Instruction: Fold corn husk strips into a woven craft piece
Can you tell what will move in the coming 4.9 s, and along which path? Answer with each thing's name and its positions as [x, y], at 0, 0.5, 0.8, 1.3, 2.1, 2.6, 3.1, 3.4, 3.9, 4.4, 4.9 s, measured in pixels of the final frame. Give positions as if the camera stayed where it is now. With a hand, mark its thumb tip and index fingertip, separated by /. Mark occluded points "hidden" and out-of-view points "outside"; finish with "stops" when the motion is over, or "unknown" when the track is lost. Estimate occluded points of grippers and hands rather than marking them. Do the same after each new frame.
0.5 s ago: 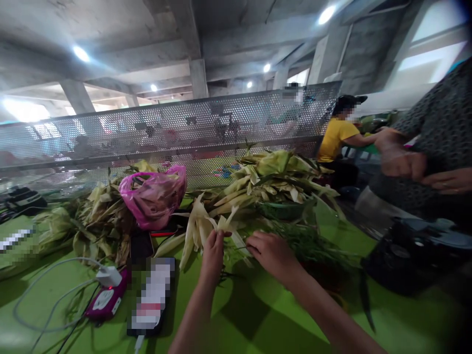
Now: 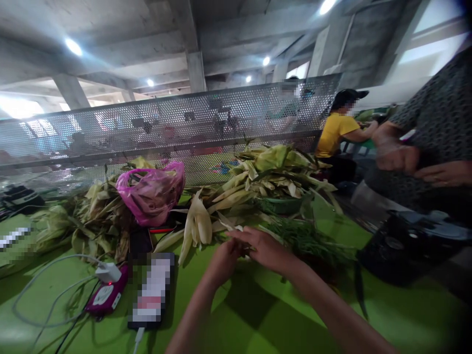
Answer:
bundle of pale corn husk strips: [236, 234] [245, 242] [246, 241] [224, 228] [266, 268] [240, 235] [257, 244] [248, 236] [241, 223] [261, 258] [241, 242]
right hand: [254, 249]/[231, 237] [255, 240]/[250, 245] [255, 241]/[245, 240] [259, 236]/[257, 241] [253, 247]/[252, 248] [241, 246]/[241, 250] [254, 241]/[248, 245] [246, 238]/[238, 237] [242, 235]/[239, 235] [250, 234]/[252, 237] [248, 236]/[248, 242]

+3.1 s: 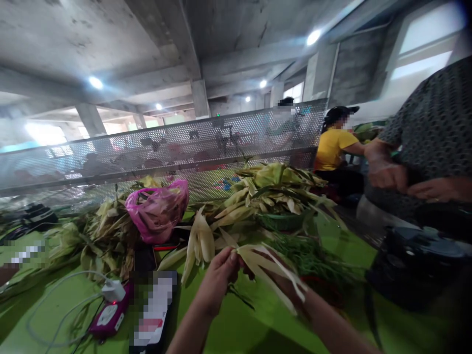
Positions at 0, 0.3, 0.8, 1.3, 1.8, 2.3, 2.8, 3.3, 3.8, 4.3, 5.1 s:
bundle of pale corn husk strips: [254, 260] [248, 252] [241, 239] [258, 274] [241, 259] [247, 244] [245, 243] [239, 244] [244, 262] [244, 263] [252, 269]
left hand: [238, 252]/[241, 267] [234, 239]/[235, 251] [231, 236]/[236, 242] [245, 258]/[249, 273] [231, 258]/[237, 262] [235, 240]/[235, 251] [231, 241]/[236, 249] [231, 244]/[237, 248] [236, 259]/[244, 254] [236, 258]/[238, 262] [248, 273]/[258, 276]
right hand: [251, 257]/[246, 261] [245, 254]/[238, 253] [242, 251]/[239, 252] [247, 250]/[250, 253] [246, 252]/[247, 258] [238, 252]/[238, 255] [240, 249]/[238, 251] [237, 240]/[239, 244] [245, 239]/[246, 246] [256, 243]/[259, 250] [249, 253]/[253, 259]

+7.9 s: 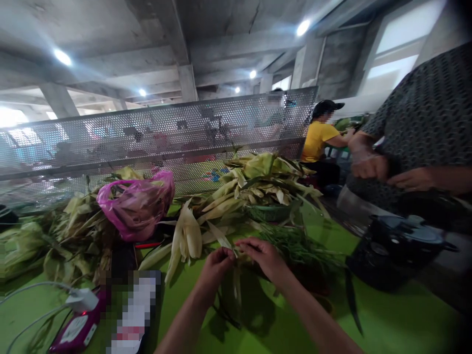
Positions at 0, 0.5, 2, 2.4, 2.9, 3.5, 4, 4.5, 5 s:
bundle of pale corn husk strips: [237, 262] [239, 265] [235, 267] [236, 267] [234, 263] [226, 269] [237, 264] [234, 261] [233, 257]
left hand: [238, 255]/[233, 259] [235, 255]/[230, 257] [229, 254]/[232, 254] [231, 255]/[230, 256] [223, 250]/[223, 254] [225, 250]/[219, 257] [239, 260]/[234, 262] [229, 253]/[228, 257] [231, 259]/[227, 258]
right hand: [240, 245]/[235, 245] [239, 257]/[241, 259] [235, 254]/[234, 250] [239, 255]/[238, 254] [245, 255]/[248, 254] [235, 256]/[237, 257] [233, 255]/[232, 258] [234, 255]/[231, 255] [234, 257]/[236, 261]

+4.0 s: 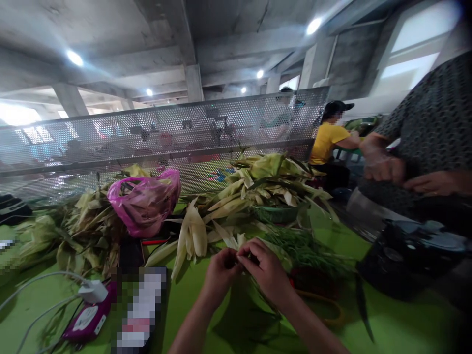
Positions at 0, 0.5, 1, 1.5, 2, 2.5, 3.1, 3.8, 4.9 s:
bundle of pale corn husk strips: [243, 264] [241, 260] [240, 257] [237, 257] [238, 258] [237, 257] [236, 262] [230, 257] [237, 228]
left hand: [246, 260]/[240, 261] [236, 252]/[234, 256] [237, 258]/[233, 257] [232, 259]/[236, 254] [233, 257]/[241, 251] [229, 255]/[237, 252] [231, 253]/[239, 251] [224, 248]/[222, 252] [236, 237]/[239, 242]
right hand: [240, 254]/[239, 257] [240, 254]/[238, 255] [241, 257]/[243, 261] [241, 260]/[238, 260] [237, 256]/[235, 257] [236, 256]/[236, 256] [235, 254]/[233, 251] [244, 249]/[244, 255] [245, 221]/[248, 227]

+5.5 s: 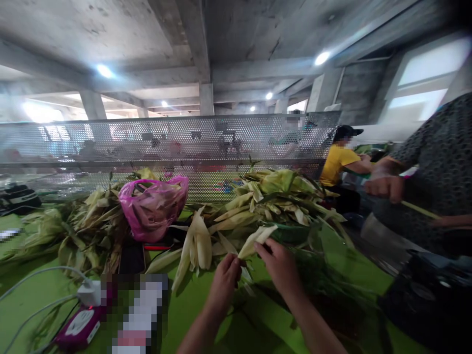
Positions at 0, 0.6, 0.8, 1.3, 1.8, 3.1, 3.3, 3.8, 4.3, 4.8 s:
bundle of pale corn husk strips: [246, 251] [228, 244] [237, 246] [243, 249] [237, 248] [225, 249] [230, 250] [236, 252] [231, 249] [236, 255]
left hand: [241, 255]/[244, 267] [227, 246]/[227, 258] [233, 250]/[236, 261] [241, 265]/[247, 269] [233, 250]/[234, 264] [223, 246]/[224, 252] [228, 246]/[227, 257] [234, 250]/[236, 256] [226, 248]/[228, 252] [236, 253]/[238, 259]
right hand: [255, 241]/[256, 251] [239, 259]/[233, 259] [251, 239]/[249, 246] [231, 265]/[226, 265] [249, 248]/[246, 240] [232, 266]/[229, 274] [236, 254]/[235, 256] [247, 247]/[246, 253] [242, 248]/[251, 269] [245, 244]/[244, 253]

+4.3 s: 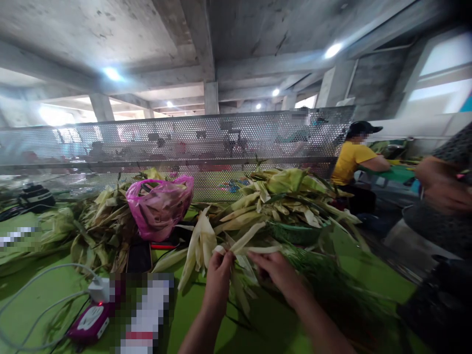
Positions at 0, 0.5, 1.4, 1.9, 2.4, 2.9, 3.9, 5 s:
bundle of pale corn husk strips: [237, 251] [243, 257] [237, 254] [226, 250] [247, 274] [234, 254] [226, 252] [231, 253]
left hand: [233, 249]/[234, 254] [243, 256]/[245, 261] [238, 251]/[236, 255] [231, 246]/[230, 250] [248, 268]/[246, 269] [237, 259]/[236, 257] [227, 248]/[223, 256] [236, 250]/[232, 254]
right hand: [250, 250]/[259, 272] [253, 246]/[251, 255] [245, 253]/[245, 252] [241, 268]/[239, 266] [240, 275]/[241, 277] [246, 257]/[247, 258] [242, 262]/[233, 249] [244, 258]/[242, 260]

